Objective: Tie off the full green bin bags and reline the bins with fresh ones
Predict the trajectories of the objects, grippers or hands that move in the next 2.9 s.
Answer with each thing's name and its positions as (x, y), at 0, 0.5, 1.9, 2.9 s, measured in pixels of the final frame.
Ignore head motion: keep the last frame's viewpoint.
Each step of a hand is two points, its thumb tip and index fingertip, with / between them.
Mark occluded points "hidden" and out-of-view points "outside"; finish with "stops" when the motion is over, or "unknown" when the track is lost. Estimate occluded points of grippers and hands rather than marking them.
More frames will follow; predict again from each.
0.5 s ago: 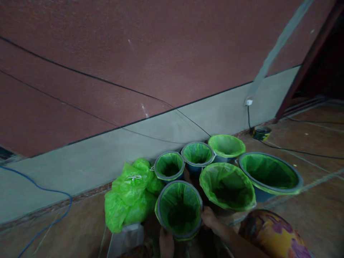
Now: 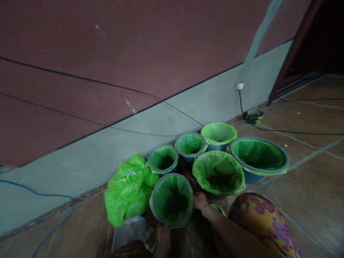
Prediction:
grey-rimmed bin with green liner: (172, 201) (166, 216) (173, 206) (169, 215)

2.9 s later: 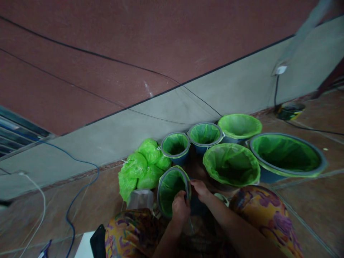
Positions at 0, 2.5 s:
left hand: (187, 203)/(188, 197) (183, 211)/(187, 208)

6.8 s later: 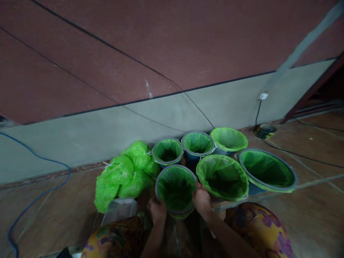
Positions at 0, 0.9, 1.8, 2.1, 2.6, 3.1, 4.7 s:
grey-rimmed bin with green liner: (177, 190) (182, 195) stops
left hand: (161, 199)/(155, 198) (155, 190)/(156, 188) (158, 190)/(155, 190) (158, 176)/(156, 173) (176, 162)/(176, 161) (177, 160)/(177, 161) (156, 143)/(156, 142)

